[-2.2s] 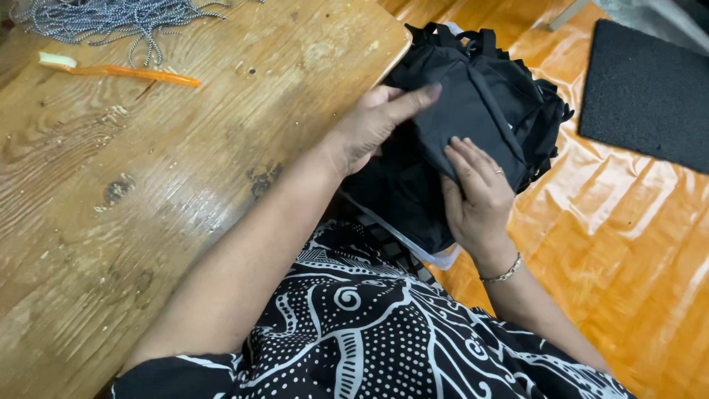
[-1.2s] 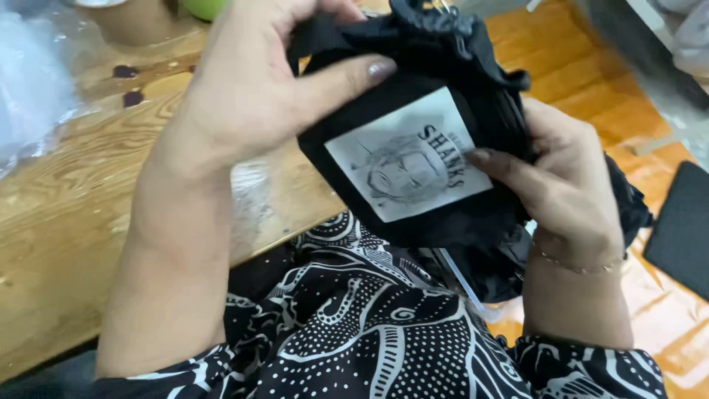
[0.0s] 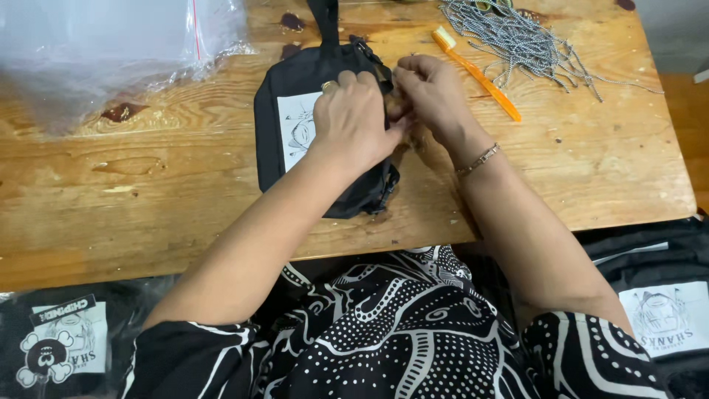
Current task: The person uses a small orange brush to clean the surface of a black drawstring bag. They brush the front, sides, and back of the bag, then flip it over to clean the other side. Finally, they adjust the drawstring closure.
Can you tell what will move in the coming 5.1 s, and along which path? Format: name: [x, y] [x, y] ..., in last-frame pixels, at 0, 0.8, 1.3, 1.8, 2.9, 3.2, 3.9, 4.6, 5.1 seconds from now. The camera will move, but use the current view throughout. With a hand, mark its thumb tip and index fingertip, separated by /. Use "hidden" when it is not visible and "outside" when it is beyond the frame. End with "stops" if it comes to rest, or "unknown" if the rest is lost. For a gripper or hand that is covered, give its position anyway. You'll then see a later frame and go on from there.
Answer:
black pouch with white label: [325, 131] [332, 127] [326, 128] [327, 130] [343, 130] [344, 118] [344, 124] stops
orange toothbrush: [477, 74] [477, 74] [477, 74] [477, 74] [452, 38] [418, 60] [363, 63] [327, 99] [363, 59]
left hand: [412, 126]/[366, 94] [367, 95]/[358, 108] [368, 104]/[354, 113] [373, 105]/[369, 111] [400, 138]/[348, 95] [393, 120]/[357, 84] [386, 133]/[337, 97] [382, 128]/[362, 92] [385, 134]/[362, 93]
right hand: [396, 73]/[398, 84] [395, 80]/[398, 81] [363, 122]/[363, 109] [366, 128]/[387, 129] [464, 47]/[455, 38] [431, 62]/[424, 52] [373, 65]/[368, 57] [338, 98]/[336, 98] [375, 58]/[368, 53]

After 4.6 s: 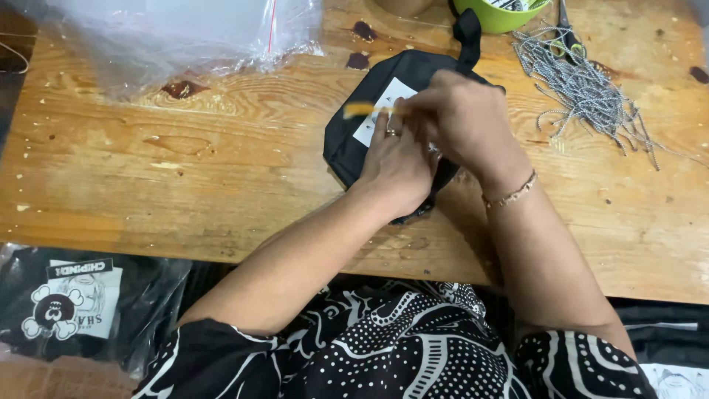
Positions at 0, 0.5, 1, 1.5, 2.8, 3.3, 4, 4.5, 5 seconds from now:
orange toothbrush: [397, 110] [441, 76] [422, 90] [459, 77] [432, 97] [492, 121] [475, 183] [477, 175] [487, 149]
left hand: [438, 148]/[425, 106] [440, 155]/[426, 109] [441, 154]/[425, 108] [438, 154]/[421, 110] [450, 149]/[414, 122] [432, 135]/[404, 93] [436, 128]/[421, 98] [438, 130]/[422, 99] [444, 131]/[416, 102]
right hand: [406, 110]/[403, 109] [451, 78]/[445, 70] [431, 95]/[424, 87] [470, 83]/[465, 75] [444, 105]/[441, 97] [501, 126]/[501, 123] [487, 187]/[484, 186] [491, 179]/[490, 176] [486, 155]/[483, 143]

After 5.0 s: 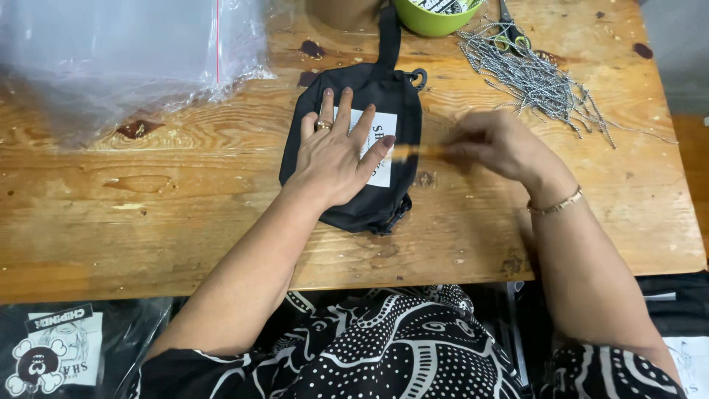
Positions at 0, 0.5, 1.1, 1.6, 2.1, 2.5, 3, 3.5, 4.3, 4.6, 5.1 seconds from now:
black pouch with white label: [352, 146] [352, 145] [358, 143] [359, 146] [360, 144] [360, 142] [362, 144] [363, 150] [366, 151] stops
orange toothbrush: [443, 150] [446, 104] [413, 198] [360, 190] [373, 197] [412, 180] [432, 181] [448, 117] [389, 85] [432, 84] [407, 71]
left hand: [394, 139]/[369, 111] [388, 127]/[368, 110] [363, 99]/[366, 100] [363, 103]/[365, 101] [372, 113]/[360, 104] [359, 102]/[365, 95] [387, 138]/[365, 105] [394, 171]/[369, 109] [401, 171]/[369, 110] [403, 171]/[371, 110] [402, 170]/[383, 115]
right hand: [444, 154]/[440, 143] [457, 113]/[458, 103] [426, 199]/[424, 196] [375, 196]/[374, 191] [390, 208]/[386, 201] [431, 187]/[426, 177] [450, 186]/[447, 179] [461, 120]/[458, 108] [401, 84]/[407, 85] [448, 87]/[453, 81] [417, 70]/[421, 68]

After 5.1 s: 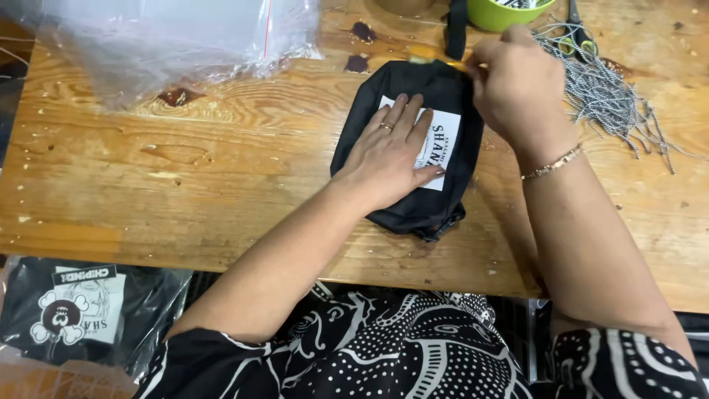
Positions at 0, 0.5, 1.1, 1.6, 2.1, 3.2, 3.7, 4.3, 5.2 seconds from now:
black pouch with white label: [408, 147] [409, 147] [409, 146] [408, 144] [418, 145] [424, 131] stops
orange toothbrush: [461, 67] [490, 79] [527, 104] [470, 127] [412, 151] [472, 205] [525, 154] [444, 176] [511, 100]
left hand: [441, 170]/[428, 110] [440, 170]/[428, 111] [441, 168]/[426, 112] [444, 160]/[422, 108] [367, 58]/[411, 68] [420, 142]/[422, 111] [415, 140]/[419, 112] [418, 116]/[422, 105] [425, 169]/[415, 82]
right hand: [472, 66]/[477, 64] [507, 83]/[511, 83] [544, 116]/[549, 110] [553, 118]/[563, 112] [436, 160]/[421, 146] [485, 225]/[481, 208] [544, 168]/[538, 159] [473, 189]/[454, 176] [538, 105]/[520, 108]

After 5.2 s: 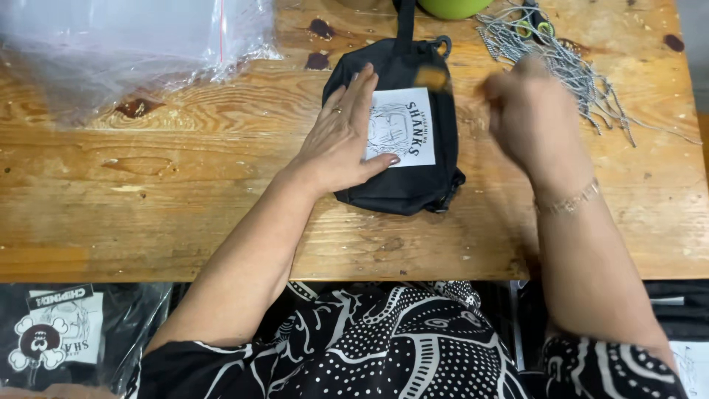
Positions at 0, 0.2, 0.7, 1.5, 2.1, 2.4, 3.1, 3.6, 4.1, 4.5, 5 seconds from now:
black pouch with white label: [392, 125] [390, 124] [388, 130] [414, 149] [390, 134] [397, 135] [390, 137] [393, 136] [389, 136] [399, 140] [397, 139]
orange toothbrush: [471, 86] [447, 109] [462, 100] [505, 72] [444, 94] [406, 152] [421, 82] [389, 122] [406, 99] [488, 134] [461, 102]
left hand: [394, 161]/[374, 75] [395, 157]/[393, 99] [395, 159]/[390, 115] [461, 192]/[439, 110] [359, 107]/[330, 51] [407, 166]/[326, 88] [405, 168]/[319, 90] [406, 169]/[322, 93] [405, 166]/[324, 94] stops
right hand: [497, 89]/[481, 93] [467, 116]/[457, 110] [463, 127]/[470, 116] [464, 103]/[463, 105] [454, 115]/[454, 102] [421, 162]/[405, 147] [435, 86]/[432, 78] [415, 134]/[389, 125] [429, 113]/[411, 102] [507, 146]/[500, 132] [478, 115]/[475, 98]

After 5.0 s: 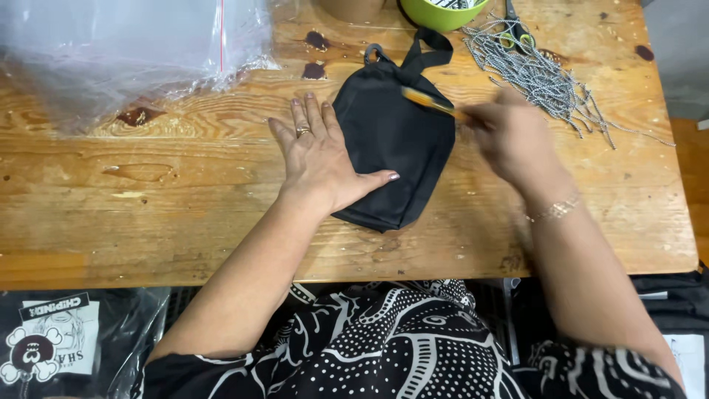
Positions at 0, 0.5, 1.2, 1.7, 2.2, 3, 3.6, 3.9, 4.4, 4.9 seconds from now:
black pouch with white label: [390, 145] [386, 145] [388, 145] [383, 146] [383, 147] [378, 147] stops
orange toothbrush: [450, 110] [425, 103] [483, 129] [441, 197] [436, 173] [413, 93] [390, 124] [386, 141] [382, 182] [399, 194]
left hand: [397, 171]/[324, 101] [397, 172]/[318, 104] [410, 132]/[375, 74] [379, 116]/[360, 77] [377, 112]/[363, 78] [362, 83]/[372, 83] [335, 65]/[358, 55] [338, 67]/[357, 56] [364, 114]/[362, 80] [368, 115]/[364, 78]
right hand: [466, 122]/[463, 106] [436, 110]/[430, 102] [509, 140]/[491, 125] [467, 208]/[452, 211] [460, 178]/[462, 194] [436, 100]/[421, 90] [394, 129]/[387, 119] [394, 142]/[378, 138] [418, 180]/[380, 176] [431, 189]/[396, 192]

